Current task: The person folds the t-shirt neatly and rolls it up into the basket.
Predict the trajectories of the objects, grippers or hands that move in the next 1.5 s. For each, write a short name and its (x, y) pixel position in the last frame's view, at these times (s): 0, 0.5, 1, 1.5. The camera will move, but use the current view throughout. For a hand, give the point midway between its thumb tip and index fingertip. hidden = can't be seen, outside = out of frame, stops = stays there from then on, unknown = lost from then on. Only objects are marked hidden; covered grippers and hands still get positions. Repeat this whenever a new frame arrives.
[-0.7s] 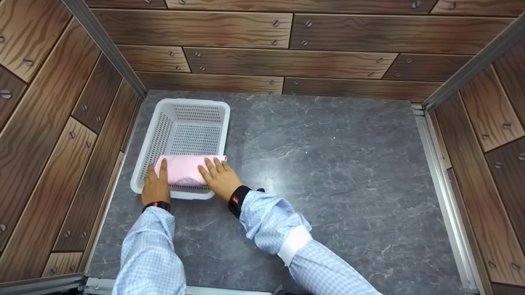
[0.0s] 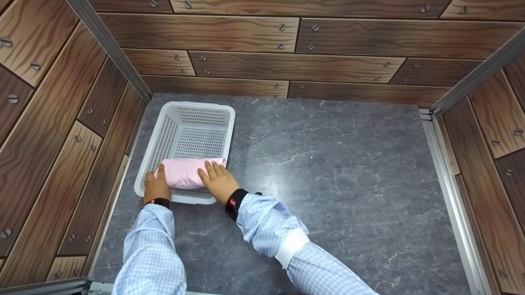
left hand: (174, 177) (176, 175) (178, 177) (205, 165)
right hand: (214, 178) (210, 181) (212, 183) (227, 170)

